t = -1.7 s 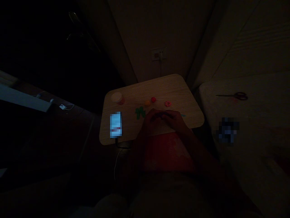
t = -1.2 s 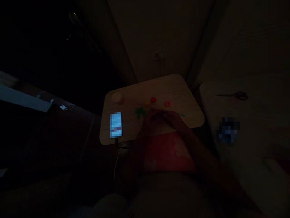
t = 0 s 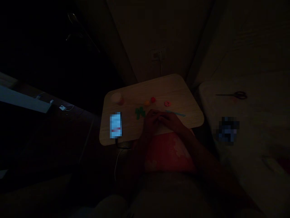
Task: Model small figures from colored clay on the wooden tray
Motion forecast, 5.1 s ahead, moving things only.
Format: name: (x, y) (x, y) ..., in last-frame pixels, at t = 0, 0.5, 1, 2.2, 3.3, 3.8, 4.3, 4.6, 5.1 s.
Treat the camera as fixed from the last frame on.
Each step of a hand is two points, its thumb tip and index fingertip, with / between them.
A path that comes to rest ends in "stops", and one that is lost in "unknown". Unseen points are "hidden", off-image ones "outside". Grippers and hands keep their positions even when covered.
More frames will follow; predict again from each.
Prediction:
left hand: (162, 118)/(164, 114) (163, 120)/(164, 110) (167, 123)/(165, 115) (165, 124)/(164, 120) (163, 120)/(165, 110) (165, 122)/(167, 111) (163, 119)/(163, 115) (162, 118)/(165, 115) (165, 121)/(167, 110)
right hand: (157, 118)/(156, 119) (162, 116)/(164, 123) (162, 118)/(161, 122) (163, 119)/(162, 127) (160, 115)/(163, 123) (162, 117)/(165, 125) (161, 118)/(159, 124) (158, 118)/(157, 122) (159, 118)/(157, 121)

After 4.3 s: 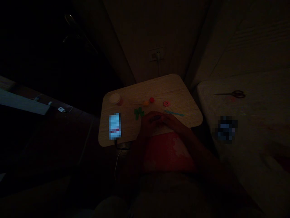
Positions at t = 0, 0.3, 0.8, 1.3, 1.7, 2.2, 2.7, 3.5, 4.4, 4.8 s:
left hand: (162, 119)/(162, 115) (161, 118)/(164, 115) (164, 121)/(166, 110) (165, 123)/(167, 112) (161, 119)/(161, 112) (163, 121)/(163, 114) (159, 117)/(162, 114) (161, 120)/(165, 112) stops
right hand: (160, 118)/(159, 124) (157, 118)/(156, 122) (158, 118)/(156, 121) (162, 116)/(162, 122) (162, 114)/(160, 119) (159, 117)/(157, 119) (156, 118)/(153, 118) (159, 118)/(159, 121) (158, 117)/(157, 118) (161, 116)/(161, 122)

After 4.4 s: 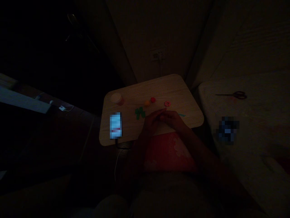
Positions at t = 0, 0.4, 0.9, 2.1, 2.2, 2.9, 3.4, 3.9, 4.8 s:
left hand: (162, 118)/(165, 110) (158, 119)/(165, 111) (161, 119)/(162, 114) (161, 118)/(164, 112) (161, 118)/(163, 112) (161, 118)/(166, 115) (162, 119)/(164, 108) (162, 120)/(167, 112) (160, 118)/(163, 117)
right hand: (159, 118)/(157, 118) (161, 116)/(161, 122) (159, 118)/(158, 121) (160, 116)/(159, 119) (160, 116)/(157, 118) (160, 114)/(158, 119) (159, 118)/(157, 118) (162, 116)/(162, 122) (158, 119)/(157, 121)

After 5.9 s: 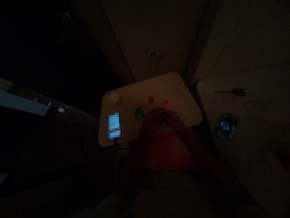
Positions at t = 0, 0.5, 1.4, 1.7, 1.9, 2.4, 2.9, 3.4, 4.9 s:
right hand: (159, 116)/(157, 117) (159, 117)/(155, 116) (160, 116)/(158, 117) (161, 116)/(160, 119) (161, 117)/(160, 121) (161, 119)/(158, 121) (159, 117)/(158, 118) (164, 115)/(163, 117) (163, 115)/(159, 116)

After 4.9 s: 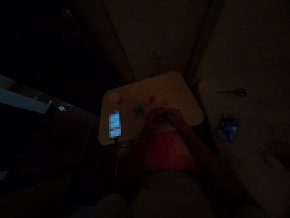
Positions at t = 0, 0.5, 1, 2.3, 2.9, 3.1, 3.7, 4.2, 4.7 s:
left hand: (165, 118)/(167, 111) (161, 117)/(163, 110) (163, 117)/(164, 113) (163, 117)/(164, 116) (165, 119)/(163, 111) (165, 118)/(163, 114) (164, 119)/(164, 113) (160, 114)/(160, 120) (161, 115)/(159, 112)
right hand: (164, 115)/(160, 116) (165, 113)/(163, 116) (162, 114)/(160, 119) (161, 117)/(159, 119) (160, 116)/(159, 119) (161, 116)/(160, 120) (162, 114)/(163, 120) (159, 118)/(159, 113) (160, 117)/(159, 116)

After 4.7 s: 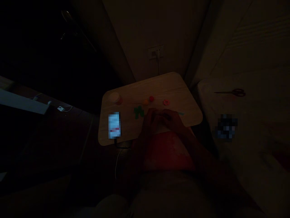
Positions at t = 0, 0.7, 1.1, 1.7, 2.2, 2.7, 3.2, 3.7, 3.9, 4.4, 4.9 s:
left hand: (160, 116)/(159, 112) (161, 116)/(161, 118) (157, 113)/(157, 120) (164, 118)/(162, 118) (161, 119)/(158, 124) (160, 118)/(162, 117) (161, 119)/(162, 114) (163, 118)/(162, 117) (161, 116)/(160, 116) stops
right hand: (159, 117)/(158, 117) (160, 113)/(163, 120) (158, 119)/(157, 117) (160, 114)/(163, 120) (158, 117)/(164, 123) (165, 109)/(164, 112) (163, 113)/(165, 110) (162, 116)/(167, 108) (163, 116)/(165, 110) (162, 116)/(163, 114) (161, 117)/(159, 115)

